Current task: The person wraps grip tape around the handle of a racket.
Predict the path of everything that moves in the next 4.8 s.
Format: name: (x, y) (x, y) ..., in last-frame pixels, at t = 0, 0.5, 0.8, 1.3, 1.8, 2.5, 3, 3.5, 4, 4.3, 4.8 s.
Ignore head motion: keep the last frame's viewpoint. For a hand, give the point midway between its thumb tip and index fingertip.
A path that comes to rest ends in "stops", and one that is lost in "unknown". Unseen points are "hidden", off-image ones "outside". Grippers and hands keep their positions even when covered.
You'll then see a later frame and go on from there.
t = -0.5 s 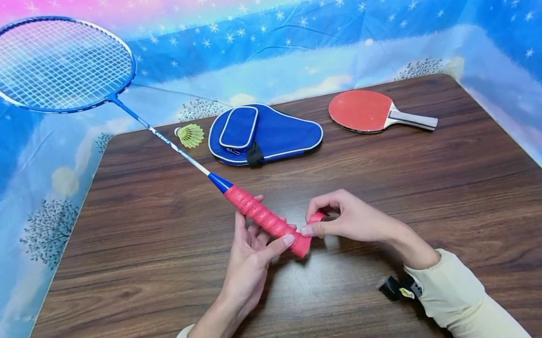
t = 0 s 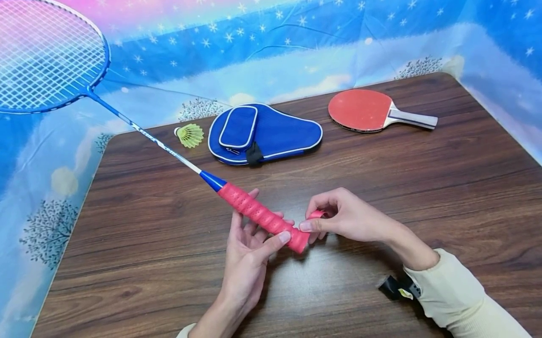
blue and white badminton racket: (140, 129) (127, 144) (140, 141) (149, 150) (140, 149) (145, 146) (156, 147) (160, 144) (162, 148) (165, 166) (176, 174)
red grip tape: (264, 218) (265, 220) (267, 222) (266, 221) (263, 220) (264, 220) (265, 221) (268, 222) (272, 224) (273, 222) (284, 221)
left hand: (265, 210) (268, 214) (271, 214) (266, 213) (264, 212) (265, 213) (266, 214) (268, 214) (270, 213) (265, 208) (240, 197)
right hand: (299, 225) (299, 230) (299, 234) (300, 228) (302, 228) (300, 230) (301, 230) (304, 232) (307, 235) (311, 229) (323, 223)

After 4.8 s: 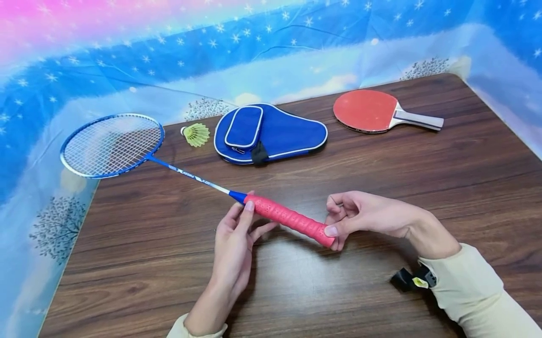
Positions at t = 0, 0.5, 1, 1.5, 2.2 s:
blue and white badminton racket: (183, 172) (187, 182) (196, 201) (203, 220) (211, 221)
red grip tape: (290, 220) (303, 221) (322, 213) (327, 204) (332, 202)
left hand: (246, 195) (256, 199) (269, 207) (276, 209) (282, 208)
right hand: (328, 222) (339, 219) (364, 207) (364, 191) (362, 192)

